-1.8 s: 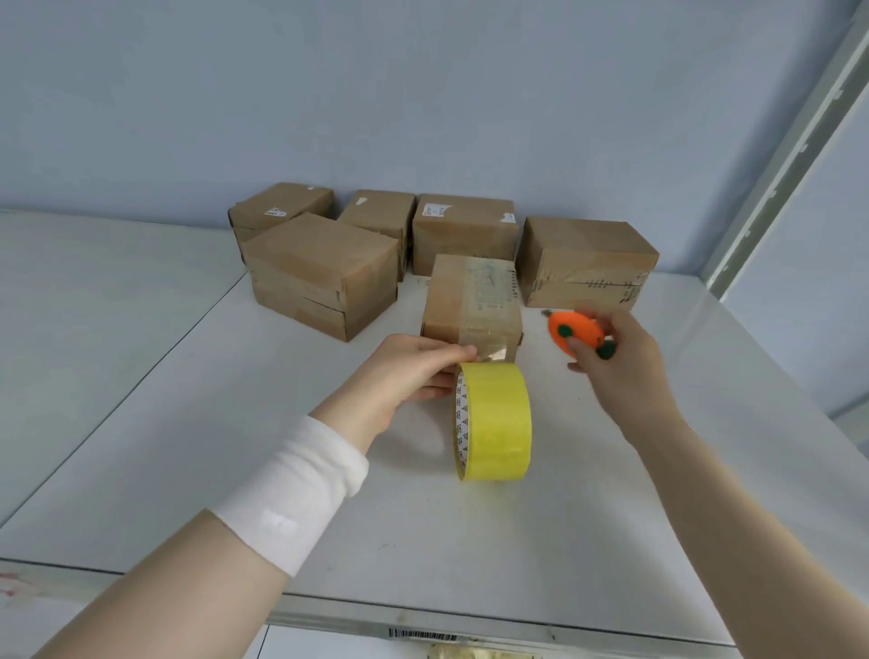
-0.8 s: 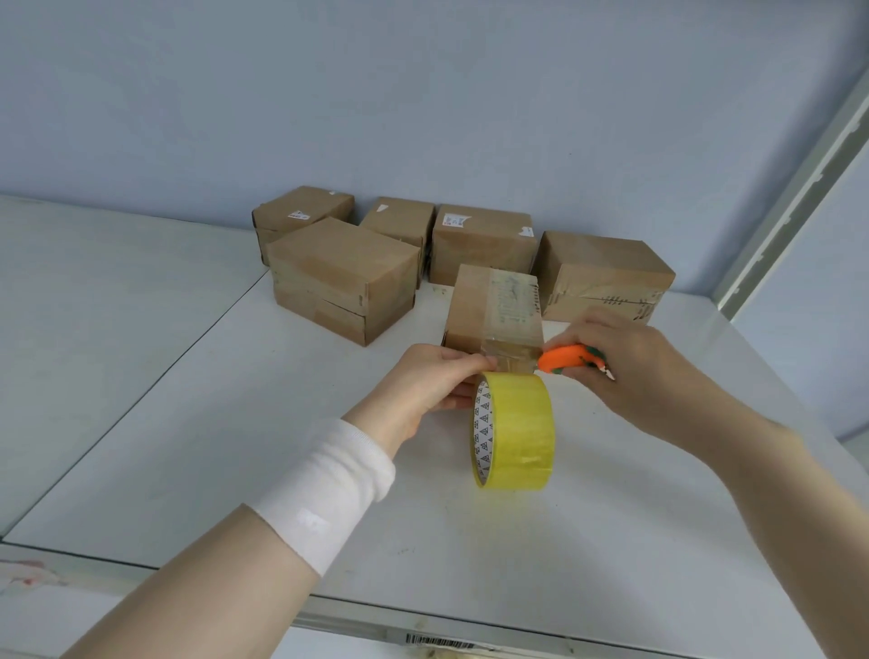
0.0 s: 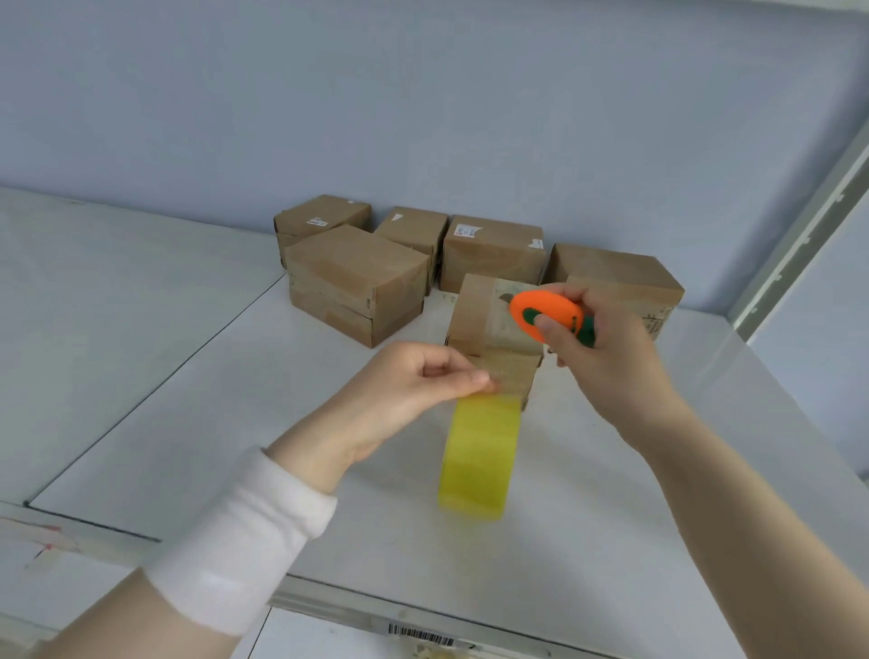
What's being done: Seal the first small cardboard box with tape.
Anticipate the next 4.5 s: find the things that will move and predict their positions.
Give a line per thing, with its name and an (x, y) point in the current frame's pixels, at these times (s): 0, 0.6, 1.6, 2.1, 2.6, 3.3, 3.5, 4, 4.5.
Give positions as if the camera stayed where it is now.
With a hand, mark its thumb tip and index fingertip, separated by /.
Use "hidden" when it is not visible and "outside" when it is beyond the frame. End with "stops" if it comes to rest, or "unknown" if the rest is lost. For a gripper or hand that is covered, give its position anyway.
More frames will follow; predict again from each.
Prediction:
yellow tape roll: (479, 455) (332, 391) (294, 362) (303, 323) stops
orange carrot-shaped cutter: (549, 315) (396, 304) (358, 300) (356, 322) stops
small cardboard box with printed text: (494, 336) (494, 336) (494, 336) (494, 337) (501, 373) (498, 381) (498, 381) (507, 383) (487, 433)
left hand: (492, 370)/(498, 381) (335, 313)/(343, 323) (291, 311)/(257, 273) (390, 288)/(395, 278) (485, 357)/(507, 316) (511, 337)/(517, 295) (517, 342)/(522, 297) (484, 299)/(495, 312) (516, 376)/(518, 327)
right hand: (532, 313)/(531, 291) (325, 306)/(340, 284) (293, 283)/(299, 268) (505, 275)/(499, 261) (546, 361)/(553, 354) (510, 345)/(513, 298) (509, 348)/(513, 299) (512, 297)/(501, 318) (511, 374)/(512, 323)

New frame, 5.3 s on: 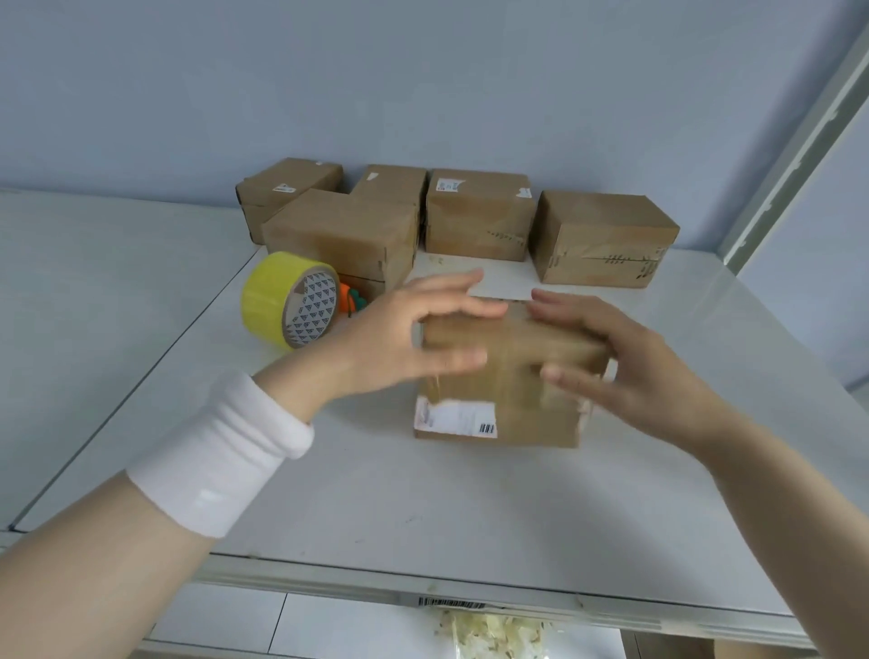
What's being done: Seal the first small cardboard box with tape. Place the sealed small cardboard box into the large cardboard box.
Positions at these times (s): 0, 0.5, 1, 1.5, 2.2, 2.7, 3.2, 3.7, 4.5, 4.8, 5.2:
small cardboard box with printed text: (508, 376) (511, 365) (520, 348) (520, 348) (589, 347) outside hidden hidden outside outside outside
left hand: (498, 351)/(516, 302) (508, 407)/(530, 306) (496, 262)/(489, 220) (540, 310)/(531, 256) (572, 356)/(515, 226) outside/(836, 561) unknown
right hand: (535, 369)/(521, 311) (543, 395)/(527, 293) (561, 256)/(569, 231) (497, 331)/(518, 256) (633, 327)/(622, 284) outside unknown

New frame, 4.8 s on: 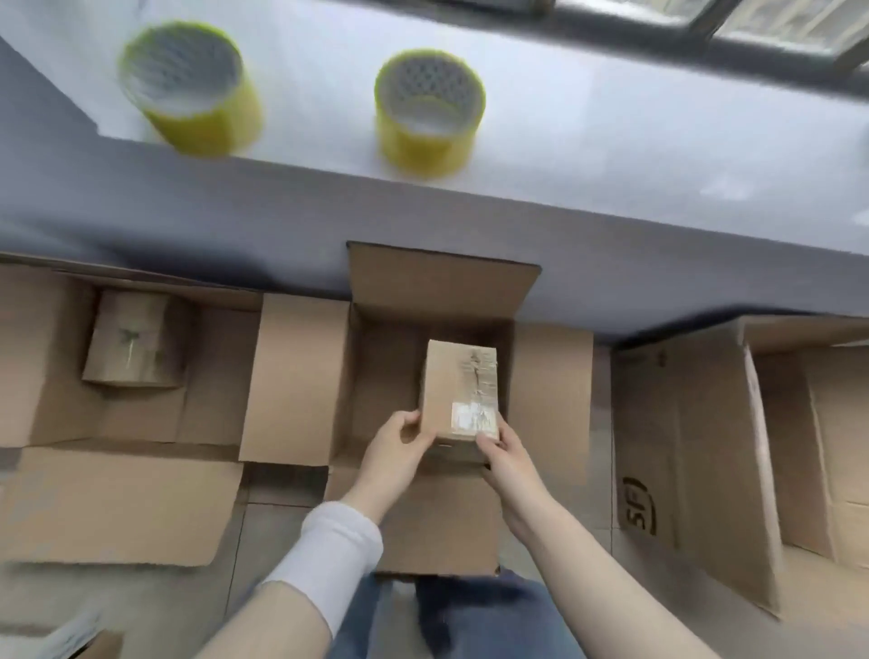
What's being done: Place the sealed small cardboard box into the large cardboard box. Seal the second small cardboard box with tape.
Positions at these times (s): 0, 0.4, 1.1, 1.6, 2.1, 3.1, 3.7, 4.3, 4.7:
small cardboard box with printed text: (460, 391) (456, 363) (467, 358) (467, 358) hidden hidden hidden hidden hidden
left hand: (436, 422)/(429, 413) (438, 386)/(429, 376) (441, 381)/(433, 379) outside unknown
right hand: (476, 434)/(482, 406) (464, 393)/(475, 379) (474, 374)/(472, 393) (450, 653)/(430, 613) unknown

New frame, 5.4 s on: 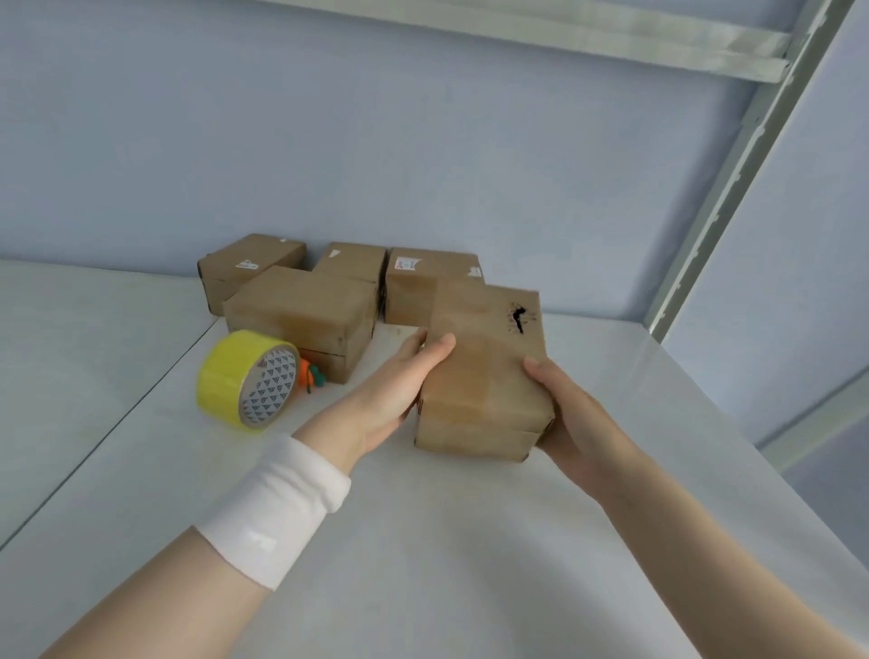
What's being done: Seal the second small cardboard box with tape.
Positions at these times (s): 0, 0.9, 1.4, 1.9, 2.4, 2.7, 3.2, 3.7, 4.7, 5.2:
yellow tape roll: (248, 380) (248, 380) (207, 433) (282, 372) (491, 322) (500, 336) (522, 328) (526, 325) (511, 312) (512, 324)
orange carrot-shaped cutter: (310, 374) (310, 374) (252, 363) (333, 294) (628, 299) (552, 448) (554, 440) stops
small cardboard box with black mark: (483, 370) (470, 403) stops
left hand: (454, 337)/(445, 332) (241, 319)/(231, 338) (162, 396)/(177, 354) (282, 299)/(255, 322) (494, 238)/(472, 264) (509, 256)/(504, 270) (504, 279)/(504, 275) (485, 309)/(496, 307) (478, 322)/(473, 335) (479, 320)/(459, 320)
right hand: (517, 361)/(498, 343) (381, 287)/(390, 262) (196, 345)/(201, 350) (291, 270)/(306, 268) (624, 262)/(627, 275) (542, 428)/(544, 431) (542, 315)/(531, 326) (521, 295)/(513, 313) (515, 297)/(511, 314) (517, 292)/(505, 322)

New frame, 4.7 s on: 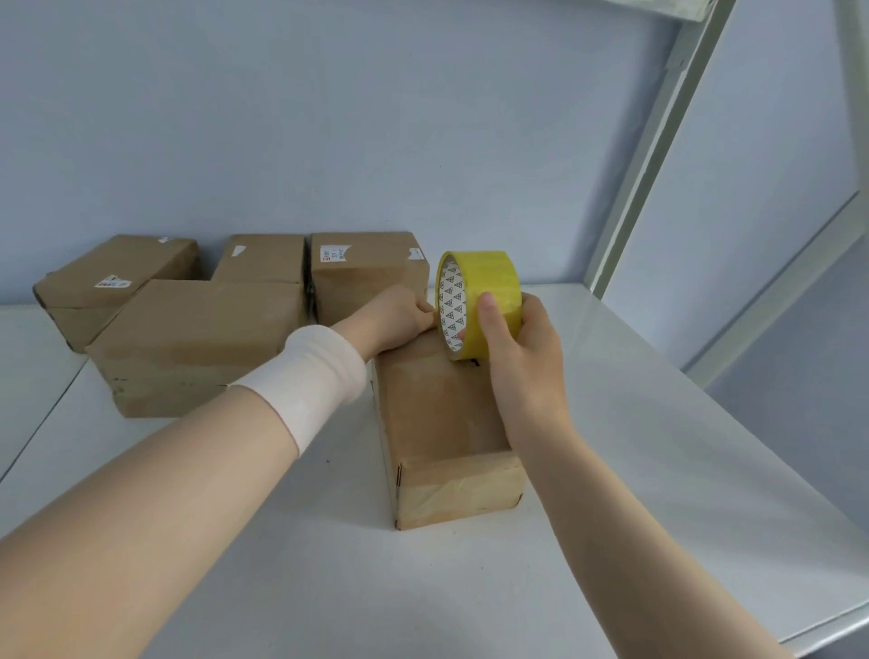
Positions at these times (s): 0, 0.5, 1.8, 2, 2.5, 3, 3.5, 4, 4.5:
yellow tape roll: (478, 304) (486, 322) (533, 509) (529, 498) (516, 479) (510, 467) (504, 450) (505, 462) (510, 458)
small cardboard box with black mark: (448, 427) (448, 427) (448, 427) (448, 427) (448, 427) (448, 427) (448, 427) (425, 374) (433, 375)
left hand: (434, 315)/(431, 332) (434, 313)/(416, 320) (502, 348)/(498, 302) (506, 349)/(504, 303) (533, 381)/(541, 349) (489, 315)/(479, 284) (521, 373)/(535, 342) (510, 359)/(524, 334) (414, 405)/(420, 339)
right hand: (485, 289)/(483, 310) (495, 287)/(481, 323) (518, 449)/(517, 493) (515, 439)/(511, 482) (504, 415)/(501, 465) (500, 404)/(495, 447) (492, 388)/(488, 430) (507, 430)/(496, 466) (510, 428)/(489, 449)

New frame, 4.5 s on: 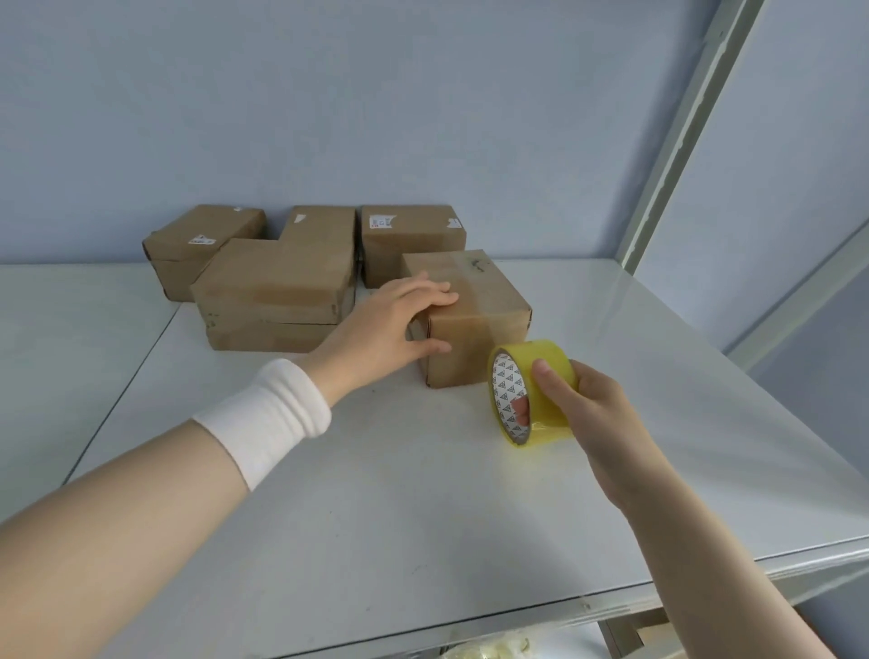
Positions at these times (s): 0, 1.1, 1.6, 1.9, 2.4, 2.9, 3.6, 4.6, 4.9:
yellow tape roll: (531, 393) (529, 193) (558, 289) (551, 329) (565, 304) (503, 252) (513, 280) (547, 402) (569, 259)
small cardboard box with black mark: (466, 315) (484, 291) (475, 294) (483, 299) (490, 304) (475, 334) (477, 343) (487, 339) (501, 312)
left hand: (449, 344)/(455, 290) (499, 273)/(485, 233) (492, 282)/(480, 220) (484, 283)/(478, 226) (500, 221)/(496, 234) (439, 258)/(434, 250) (441, 265)/(442, 272) (477, 389)/(479, 320) (472, 290)/(474, 254)
right hand: (531, 359)/(512, 378) (517, 165)/(497, 199) (558, 230)/(549, 266) (545, 302)/(538, 322) (559, 237)/(536, 275) (514, 212)/(489, 235) (515, 282)/(490, 292) (546, 373)/(529, 387) (563, 247)/(544, 238)

